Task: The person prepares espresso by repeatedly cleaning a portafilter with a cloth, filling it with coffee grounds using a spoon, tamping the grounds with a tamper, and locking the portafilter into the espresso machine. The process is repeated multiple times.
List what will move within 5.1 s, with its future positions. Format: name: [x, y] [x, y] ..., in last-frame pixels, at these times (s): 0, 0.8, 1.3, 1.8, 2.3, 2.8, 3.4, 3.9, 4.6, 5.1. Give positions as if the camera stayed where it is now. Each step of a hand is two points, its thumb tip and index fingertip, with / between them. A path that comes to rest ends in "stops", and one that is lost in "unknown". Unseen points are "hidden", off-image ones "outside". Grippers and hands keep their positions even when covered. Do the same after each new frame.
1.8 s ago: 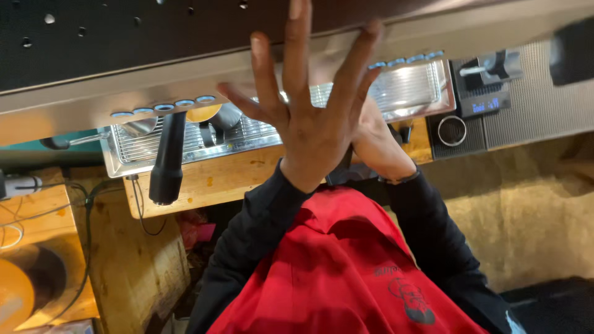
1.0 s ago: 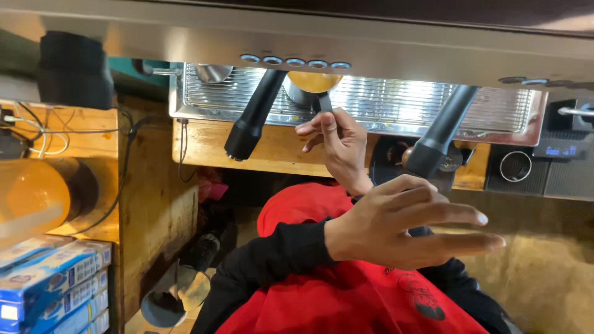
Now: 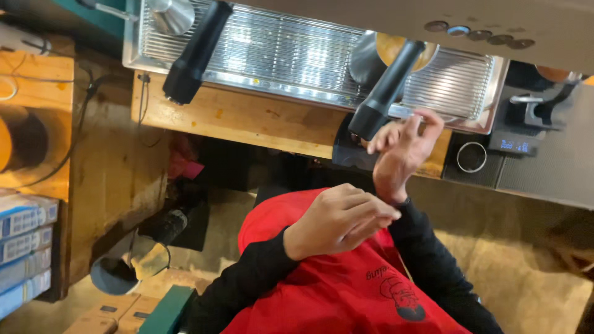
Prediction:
steel portafilter with black handle: [205, 39] [158, 70] [82, 277] [124, 262] [123, 259] [79, 279] [31, 323] outside outside [34, 321]
tan cleaning cloth: [150, 260] [150, 260] [179, 239] [158, 254] [154, 273] [102, 309] outside outside outside [116, 280]
left hand: [387, 222]/[397, 215] [153, 219]/[146, 221] [181, 241]/[186, 243] [162, 257]/[162, 255] [153, 283]/[153, 280] [107, 319]/[98, 316] outside outside [28, 329]/outside [112, 279]/[110, 275]
right hand: [412, 116]/[412, 108] [153, 30]/[169, 40] [128, 254]/[126, 251] [150, 241]/[140, 236] [150, 241]/[141, 235] [116, 249]/[119, 251] [99, 293]/[93, 291] [81, 317]/[78, 309] [98, 304]/[92, 304] [113, 295]/[104, 290]

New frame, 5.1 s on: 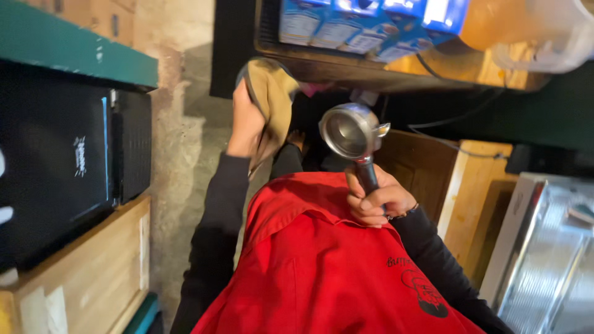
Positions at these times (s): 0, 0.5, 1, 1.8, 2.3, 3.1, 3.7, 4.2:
steel portafilter with black handle: [361, 158] [467, 217] outside outside outside outside stops
left hand: [266, 95]/[264, 85] [355, 140]/[362, 135] outside outside outside outside outside outside
right hand: [361, 208]/[364, 196] [427, 268]/[426, 258] [400, 333]/outside outside outside outside outside outside

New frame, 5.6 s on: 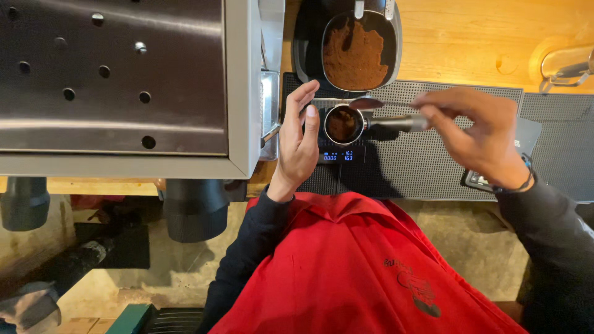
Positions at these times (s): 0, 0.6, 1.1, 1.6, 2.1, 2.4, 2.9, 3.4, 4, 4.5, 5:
long metal spoon: [394, 104] [402, 50] [402, 89] [426, 79] [408, 54] [412, 58] [401, 106] [416, 96] [424, 100] [399, 110] [450, 56]
left hand: [311, 109]/[313, 85] [310, 109]/[316, 87] [310, 112]/[317, 91] [316, 118]/[322, 98] [319, 121]/[326, 101] [319, 122]/[327, 103] [319, 122]/[327, 103] [317, 123]/[324, 106] [322, 128]/[325, 108] stops
right hand: [423, 111]/[418, 103] [422, 44]/[414, 45] [435, 84]/[424, 84] [457, 74]/[451, 70] [431, 46]/[425, 47] [435, 48]/[429, 50] [431, 101]/[422, 99] [446, 86]/[439, 86] [455, 85]/[451, 89] [421, 97]/[418, 98] [486, 44]/[482, 45]

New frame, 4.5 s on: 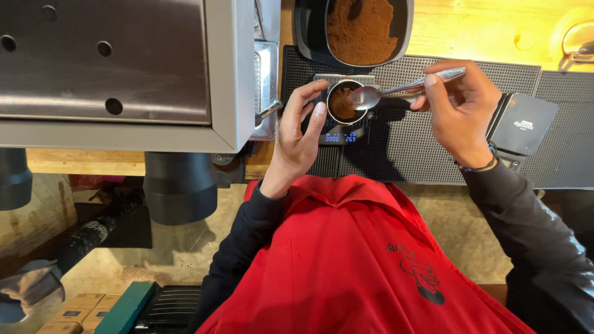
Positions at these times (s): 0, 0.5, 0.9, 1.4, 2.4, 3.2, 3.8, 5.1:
steel portafilter with black handle: [379, 105] [379, 105] [379, 105] [379, 105] [379, 105] [324, 174] [226, 199] [234, 192]
black dosing ring: [347, 102] [347, 102] [347, 102] [347, 102] [347, 102] [302, 155] [221, 179] [281, 168]
long metal spoon: [407, 86] [465, 26] [440, 18] [403, 80] [405, 30] [405, 30] hidden hidden
left hand: [319, 105]/[325, 85] [318, 106]/[323, 85] [314, 112]/[318, 90] [319, 114]/[321, 93] [313, 134]/[315, 114] [248, 190]/[252, 173] [184, 224]/[192, 213] [249, 216]/[250, 221]
right hand: [431, 72]/[427, 73] [506, 12]/[502, 14] [476, 9]/[469, 10] [432, 69]/[426, 68] [419, 51]/[420, 74] [327, 200]/[336, 182] [229, 210]/[236, 212] [265, 175]/[289, 156]

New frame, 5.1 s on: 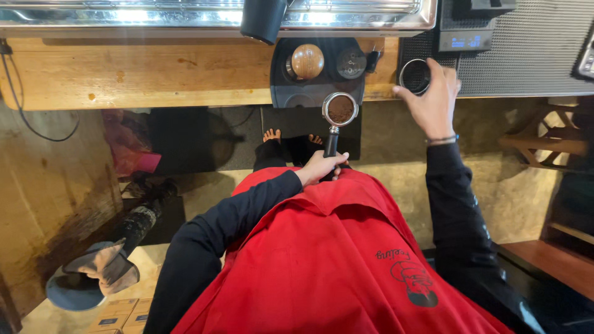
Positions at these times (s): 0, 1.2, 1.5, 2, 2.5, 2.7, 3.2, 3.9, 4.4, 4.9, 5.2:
steel portafilter with black handle: [334, 130] [338, 131] [337, 133] [339, 132] [333, 132] [332, 140] [336, 137] [337, 147] [338, 135] [339, 127] [323, 133]
round black coffee distributor: [351, 63] [351, 108] [340, 110] [343, 109] [354, 70] [351, 66] stops
tamper with round wooden handle: [306, 61] [306, 61] [306, 61] [306, 61] [306, 61] [306, 61] [334, 103] [345, 108] [319, 64] [305, 60] [305, 60]
left hand: [348, 157]/[347, 163] [350, 159]/[348, 165] [348, 159]/[346, 164] [348, 159]/[345, 165] [346, 154]/[343, 166] [345, 155]/[342, 166] [344, 160]/[342, 166] [351, 167]/[347, 174] [348, 160]/[346, 167] [345, 170]/[333, 150] [309, 159]/[281, 120]
right hand: [395, 89]/[427, 60] [340, 74]/[375, 93] [359, 122]/[328, 122] [338, 131]/[330, 103] [328, 103]/[331, 79] [305, 117]/[312, 85] [323, 112]/[338, 110] [335, 110]/[340, 115] [322, 77]/[307, 66] [328, 134]/[348, 128] [307, 158]/[309, 155]

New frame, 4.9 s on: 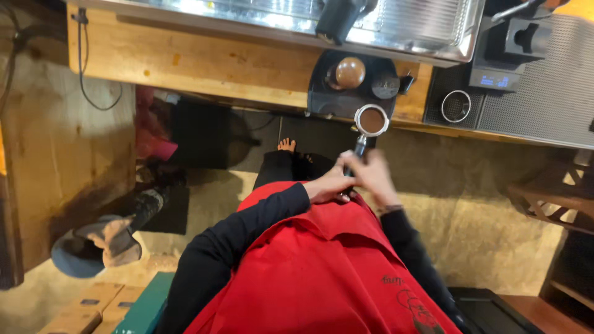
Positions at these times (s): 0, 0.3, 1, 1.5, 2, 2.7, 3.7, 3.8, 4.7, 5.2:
steel portafilter with black handle: [363, 141] [348, 144] outside outside outside stops
steel portafilter with black handle: [339, 19] [339, 19] [339, 19] [339, 19] [339, 19] [339, 19] [339, 19] [339, 19] outside [223, 91]
left hand: [363, 183]/[353, 163] [335, 164]/[314, 124] outside outside outside [127, 30]/[186, 32] [158, 41]/[192, 48] [155, 41]/[190, 50] [235, 75]/[259, 85] [182, 153]/[173, 151]
right hand: [352, 147]/[371, 144] [329, 166]/[332, 163] outside outside outside [352, 36]/[374, 23] outside outside outside [220, 126]/[236, 126]

